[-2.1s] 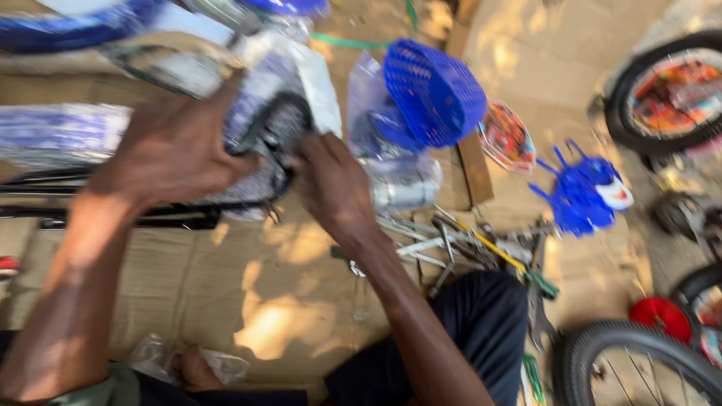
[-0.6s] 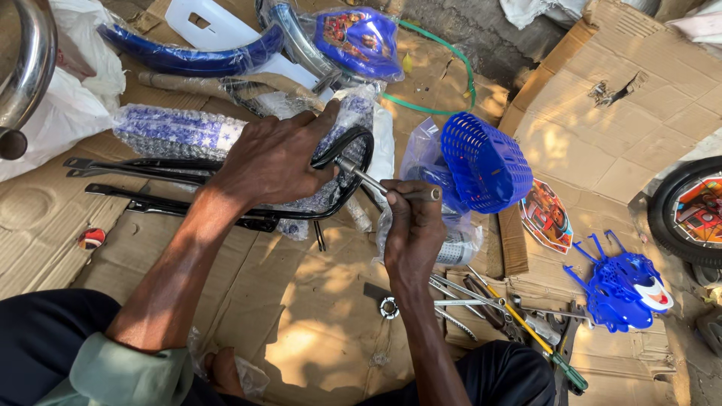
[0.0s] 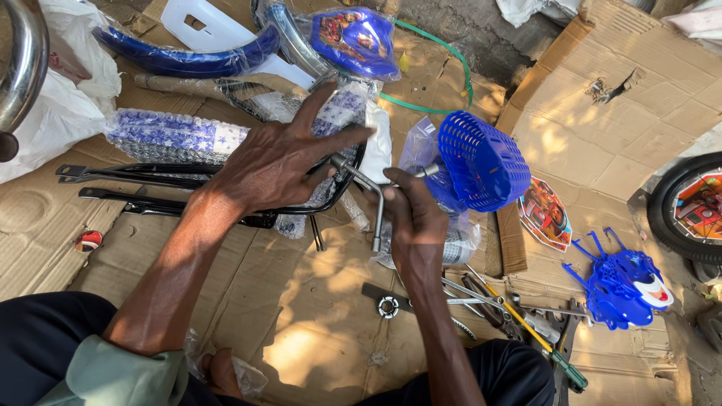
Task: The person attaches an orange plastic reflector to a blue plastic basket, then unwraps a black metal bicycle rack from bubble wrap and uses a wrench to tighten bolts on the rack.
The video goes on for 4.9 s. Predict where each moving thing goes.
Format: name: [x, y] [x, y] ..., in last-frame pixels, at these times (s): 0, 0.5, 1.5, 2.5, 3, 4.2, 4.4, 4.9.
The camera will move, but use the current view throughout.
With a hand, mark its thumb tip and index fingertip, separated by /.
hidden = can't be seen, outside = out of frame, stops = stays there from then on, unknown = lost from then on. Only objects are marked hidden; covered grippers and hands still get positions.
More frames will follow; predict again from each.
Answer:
Y-shaped metal socket wrench: [381, 189] [385, 177] [391, 178] [389, 180] [387, 183] [388, 188] [385, 186] [388, 182]
left hand: [327, 174]/[358, 132] [332, 168]/[341, 150] [339, 172]/[348, 149] [337, 170]/[344, 145] [334, 173]/[343, 144] [336, 175]/[344, 151] stops
right hand: [392, 186]/[393, 173] [394, 156]/[373, 199] [403, 165]/[397, 190] [404, 173]/[393, 203] [393, 196]/[391, 180] [398, 172]/[391, 193] [401, 188]/[403, 194] [403, 196]/[406, 186]

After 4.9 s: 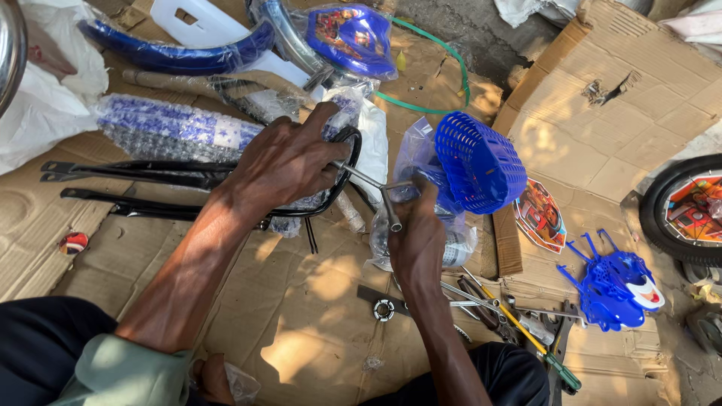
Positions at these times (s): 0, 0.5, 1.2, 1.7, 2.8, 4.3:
Y-shaped metal socket wrench: [384, 188] [382, 190] [391, 222] [378, 212] [379, 211] [366, 221]
left hand: [329, 179]/[340, 156] [330, 182]/[339, 155] [322, 166]/[325, 99] [324, 172]/[323, 108] [325, 174]/[325, 110] [320, 177]/[326, 120]
right hand: [399, 202]/[402, 192] [395, 190]/[397, 202] [379, 221]/[381, 212] [378, 215]/[375, 197] [381, 223]/[383, 205] [373, 234]/[374, 217]

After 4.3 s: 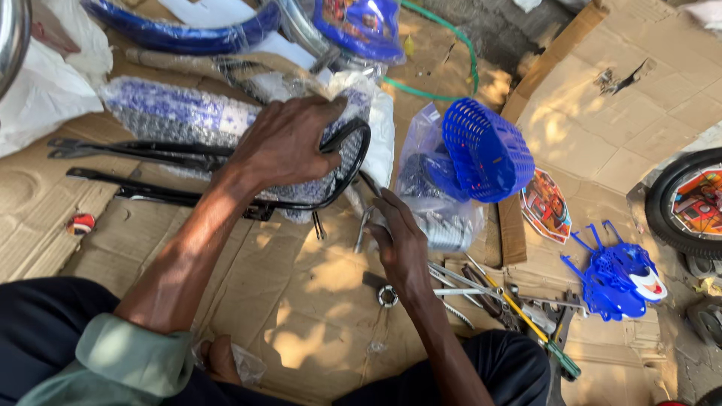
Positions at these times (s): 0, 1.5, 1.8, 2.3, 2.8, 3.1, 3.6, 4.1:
black metal bicycle rack with bubble-wrapped pad: [223, 147] [223, 148] [222, 149] [224, 150] [227, 145] [226, 147] [225, 154] [359, 99]
Y-shaped metal socket wrench: [372, 210] [384, 212] [384, 212] [384, 203] [382, 206] [384, 201] [409, 224] [406, 272]
left hand: [328, 164]/[335, 106] [332, 165]/[337, 105] [330, 168]/[336, 106] [335, 166]/[338, 106] [327, 164]/[337, 112] [325, 163]/[341, 112] [327, 170]/[337, 104] outside
right hand: [379, 223]/[380, 206] [381, 217]/[376, 196] [379, 216]/[366, 192] [389, 198]/[395, 193] [366, 211]/[386, 208] [385, 183]/[384, 219] [402, 214]/[409, 249] [406, 243]/[381, 235]

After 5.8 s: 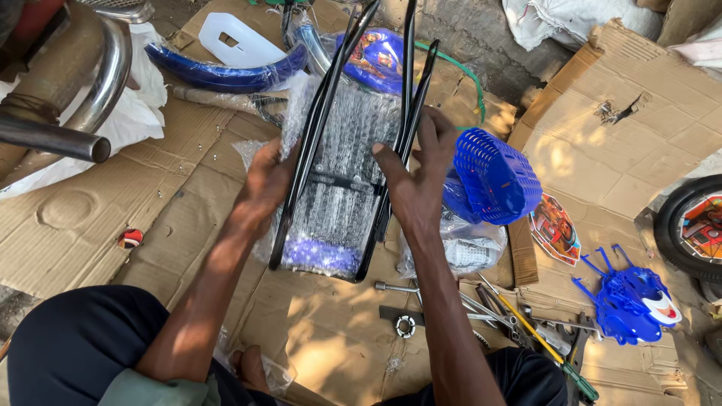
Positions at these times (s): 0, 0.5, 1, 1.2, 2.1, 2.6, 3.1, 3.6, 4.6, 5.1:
black metal bicycle rack with bubble-wrapped pad: [347, 164] [341, 170] [334, 172] [335, 173] [341, 172] [345, 173] [338, 174] [337, 174] [344, 182] [348, 190]
left hand: [304, 148]/[310, 152] [313, 168]/[309, 162] [324, 175]/[317, 154] [330, 188]/[315, 153] [312, 163]/[315, 146] [317, 187]/[314, 156] [334, 185]/[321, 158] [334, 191]/[321, 155] [323, 169]/[325, 165] [323, 161]/[322, 177]
right hand: [378, 153]/[405, 118] [369, 177]/[359, 164] [371, 197]/[354, 177] [370, 198]/[359, 182] [365, 204]/[374, 185] [366, 205]/[368, 176] [363, 206]/[371, 179] [366, 206]/[369, 183] [346, 187]/[333, 166] [339, 188]/[339, 182]

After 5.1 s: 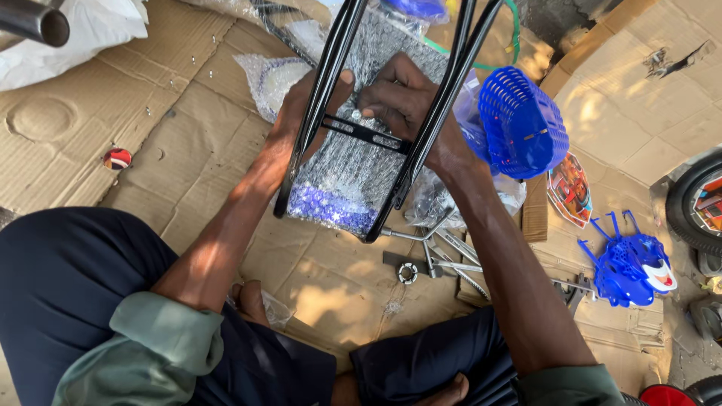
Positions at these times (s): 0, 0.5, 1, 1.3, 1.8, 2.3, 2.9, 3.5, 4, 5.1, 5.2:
black metal bicycle rack with bubble-wrapped pad: [370, 118] [371, 117] [377, 120] [369, 122] [373, 115] [374, 118] [373, 116] [372, 118] [368, 106] [373, 104] [374, 103]
left hand: [344, 79]/[340, 100] [325, 79]/[339, 84] [317, 68]/[340, 85] [334, 82]/[338, 86] [347, 139]/[335, 101] [348, 146]/[337, 102] [351, 142]/[336, 103] [354, 144]/[337, 106] [353, 131]/[351, 97] [305, 127]/[333, 93] [305, 99]/[330, 91]
right hand: [361, 113]/[361, 106] [365, 141]/[363, 129] [360, 143]/[349, 121] [346, 129]/[355, 114] [352, 116]/[367, 104] [358, 130]/[360, 102] [350, 122]/[359, 108] [351, 123]/[364, 109] [453, 95]/[443, 84] [424, 59]/[420, 80] [423, 63]/[414, 79]

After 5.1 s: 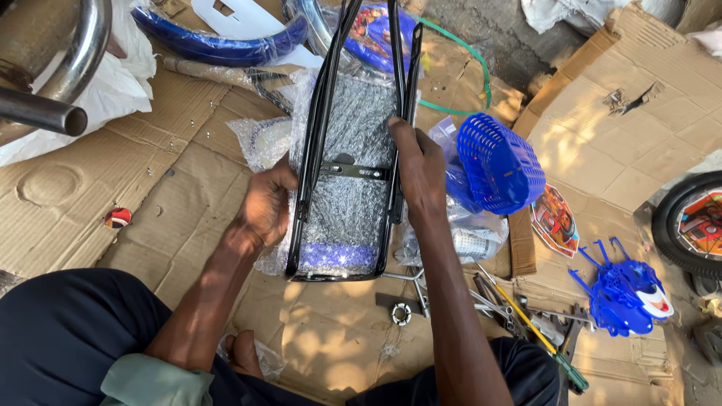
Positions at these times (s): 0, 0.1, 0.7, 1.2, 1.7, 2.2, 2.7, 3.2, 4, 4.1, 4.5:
black metal bicycle rack with bubble-wrapped pad: [354, 158] [356, 158] [357, 166] [362, 151] [359, 171] [368, 160] [355, 118] [356, 95] [348, 92] stops
left hand: [295, 182]/[319, 150] [293, 158]/[317, 149] [337, 154]/[308, 129] [328, 135]/[307, 118] [306, 128]/[294, 106] [334, 138]/[299, 113] [345, 123]/[315, 79] [330, 136]/[308, 100] [325, 123]/[308, 95] [324, 121]/[303, 96] [327, 127]/[298, 92]
right hand: [394, 120]/[395, 135] [393, 123]/[390, 134] [398, 126]/[388, 142] [416, 115]/[416, 126] [399, 121]/[405, 135] [411, 117]/[410, 139] [401, 77]/[399, 99] [399, 59]/[397, 85] [407, 167]/[396, 171] [378, 211]/[374, 209] [346, 255]/[334, 252]

